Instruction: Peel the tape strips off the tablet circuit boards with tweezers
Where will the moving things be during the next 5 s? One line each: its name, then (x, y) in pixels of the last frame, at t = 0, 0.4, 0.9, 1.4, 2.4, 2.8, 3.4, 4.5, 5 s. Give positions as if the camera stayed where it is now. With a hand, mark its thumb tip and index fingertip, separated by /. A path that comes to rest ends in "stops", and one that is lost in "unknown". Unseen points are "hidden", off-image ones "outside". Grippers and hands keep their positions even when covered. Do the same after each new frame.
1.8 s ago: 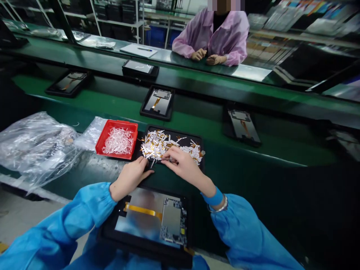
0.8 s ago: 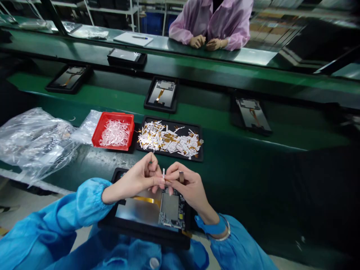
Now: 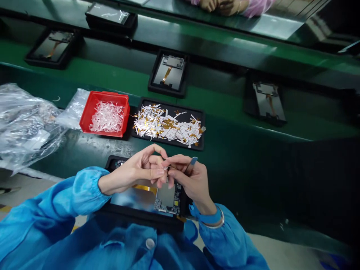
metal tweezers: (191, 165) (200, 169) (187, 176) (188, 174) (190, 172) (214, 170) (200, 169) (199, 167) (198, 167)
thin adhesive strip with amber tab: (167, 170) (176, 168) (166, 171) (169, 173) (174, 175) (175, 176) (176, 179) hidden hidden
white backing paper: (164, 170) (143, 152) hidden hidden hidden hidden hidden hidden hidden
left hand: (169, 172)/(164, 161) (146, 151)/(140, 148) (157, 168)/(160, 167) (157, 176)/(167, 173) (170, 174)/(170, 173) (170, 178)/(175, 175) (166, 185)/(175, 184) (165, 185)/(175, 185) (163, 188)/(173, 186)
right hand: (167, 173)/(164, 164) (179, 169)/(178, 170) (177, 170)/(173, 173) (182, 176)/(172, 173) (177, 175)/(184, 179) (212, 165)/(201, 172) (187, 172)/(200, 168) (187, 168)/(197, 164) (185, 167)/(196, 164)

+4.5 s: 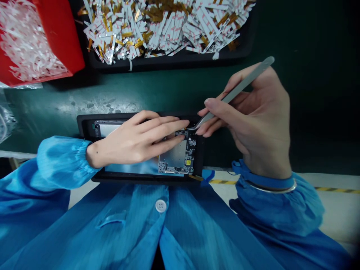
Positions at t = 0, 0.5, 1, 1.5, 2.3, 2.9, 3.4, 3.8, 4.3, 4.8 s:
metal tweezers: (232, 94) (228, 94) (228, 94) (229, 94) (289, 165) (221, 188) (199, 201) (197, 199) (188, 195) (190, 202)
left hand: (166, 142)/(182, 138) (163, 146)/(179, 141) (166, 145)/(178, 137) (165, 145)/(179, 138) (167, 146)/(184, 138) (175, 148)/(180, 143) (176, 128)/(187, 123) (183, 171)/(183, 165) (172, 162)/(173, 163) (164, 161)/(166, 162)
right hand: (204, 105)/(226, 90) (197, 104)/(222, 90) (198, 106)/(222, 94) (198, 108)/(222, 95) (269, 158)/(249, 174) (197, 180)/(201, 183) (191, 184)/(184, 185) (191, 185)/(184, 183) (186, 184)/(183, 181) (188, 184)/(183, 183)

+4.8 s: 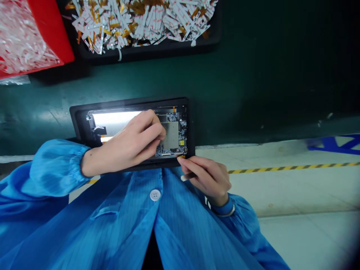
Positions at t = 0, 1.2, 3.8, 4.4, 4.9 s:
metal tweezers: (188, 177) (179, 167) hidden hidden outside

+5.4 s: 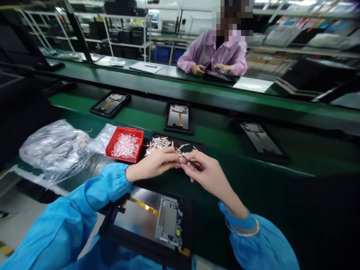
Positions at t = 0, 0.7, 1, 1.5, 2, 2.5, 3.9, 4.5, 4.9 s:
metal tweezers: (193, 163) (195, 195) (199, 208) (186, 207) (181, 209) (179, 208) (185, 198) (182, 204) (197, 195)
thin adhesive strip with amber tab: (181, 160) (182, 189) (181, 198) (171, 196) (169, 199) (170, 197) (171, 198) (171, 199) (176, 201)
white backing paper: hidden (164, 176) (138, 152) hidden hidden hidden hidden hidden hidden
left hand: (182, 166)/(178, 168) (160, 170)/(150, 175) (141, 154)/(138, 157) (162, 194)/(166, 192) (163, 194)/(166, 192) (164, 194)/(170, 194) (163, 195)/(167, 195) (166, 199)/(167, 197) (165, 199)/(173, 197)
right hand: (181, 165)/(184, 167) (192, 187)/(182, 188) (188, 201)/(184, 201) (183, 201)/(176, 200) (177, 200)/(177, 203) (177, 197)/(176, 201) (176, 194)/(175, 200) (178, 200)/(173, 201) (191, 201)/(185, 198)

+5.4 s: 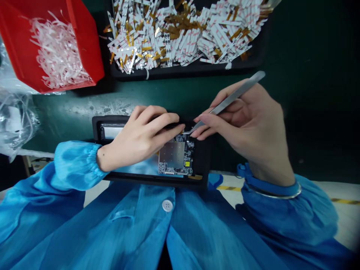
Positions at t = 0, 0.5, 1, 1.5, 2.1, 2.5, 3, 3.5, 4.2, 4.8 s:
metal tweezers: (226, 103) (226, 102) (227, 102) (226, 102) (229, 99) (283, 130) hidden hidden (192, 205) (189, 198)
left hand: (168, 136)/(184, 126) (178, 130)/(177, 124) (166, 146)/(176, 135) (167, 147)/(177, 137) (166, 146)/(181, 134) (164, 143)/(183, 135) (170, 136)/(178, 128) (172, 131)/(184, 124) (187, 169)/(185, 165) (172, 162)/(172, 158)
right hand: (195, 119)/(216, 107) (198, 116)/(221, 104) (196, 117)/(220, 106) (197, 115)/(219, 106) (195, 118)/(221, 104) (257, 121)/(253, 142) (197, 200)/(196, 186) (193, 198)/(193, 180) (189, 189)/(184, 186) (185, 183)/(181, 182)

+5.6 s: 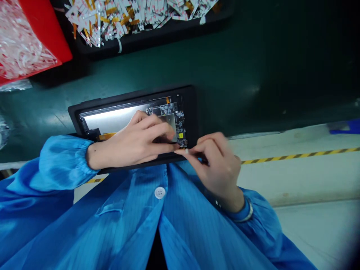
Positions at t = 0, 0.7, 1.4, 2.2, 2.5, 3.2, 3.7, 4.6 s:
metal tweezers: (198, 156) outside hidden hidden outside outside hidden hidden
left hand: (167, 152)/(175, 147) (88, 110)/(96, 103) unknown
right hand: (181, 147)/(194, 154) outside unknown

